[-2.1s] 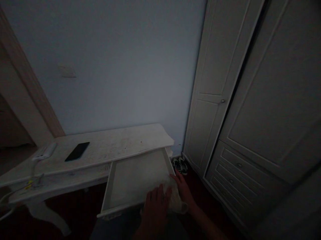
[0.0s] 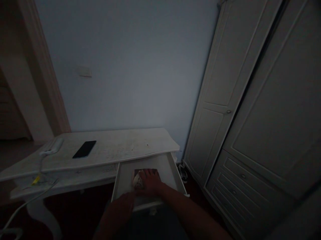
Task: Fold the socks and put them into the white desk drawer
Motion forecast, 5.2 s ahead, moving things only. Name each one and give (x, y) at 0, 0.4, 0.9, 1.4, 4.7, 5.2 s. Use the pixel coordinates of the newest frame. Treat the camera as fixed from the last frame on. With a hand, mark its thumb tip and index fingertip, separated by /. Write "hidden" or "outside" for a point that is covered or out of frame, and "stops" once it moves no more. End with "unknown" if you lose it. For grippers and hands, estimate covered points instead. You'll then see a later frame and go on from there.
beige and brown patterned cloth: (142, 179) (135, 175) (160, 161) (159, 163) (136, 204) (147, 189)
left hand: (123, 207)/(135, 199) (127, 203)/(134, 199) (133, 213)/(133, 199) stops
right hand: (137, 191)/(139, 173) (126, 186)/(121, 185) (152, 162)/(148, 158) (160, 174)/(157, 162) (125, 206)/(124, 201) unknown

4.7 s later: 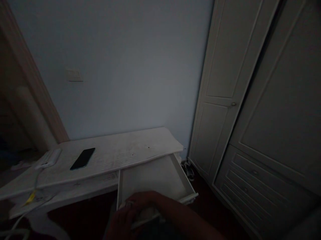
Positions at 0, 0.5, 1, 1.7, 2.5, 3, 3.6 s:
beige and brown patterned cloth: (140, 212) (151, 195) (161, 182) (139, 206) (148, 172) (139, 206) (148, 175)
left hand: (137, 220)/(135, 209) (137, 220)/(137, 206) (137, 220)/(134, 220) (135, 218)/(133, 200) (135, 216)/(129, 194) stops

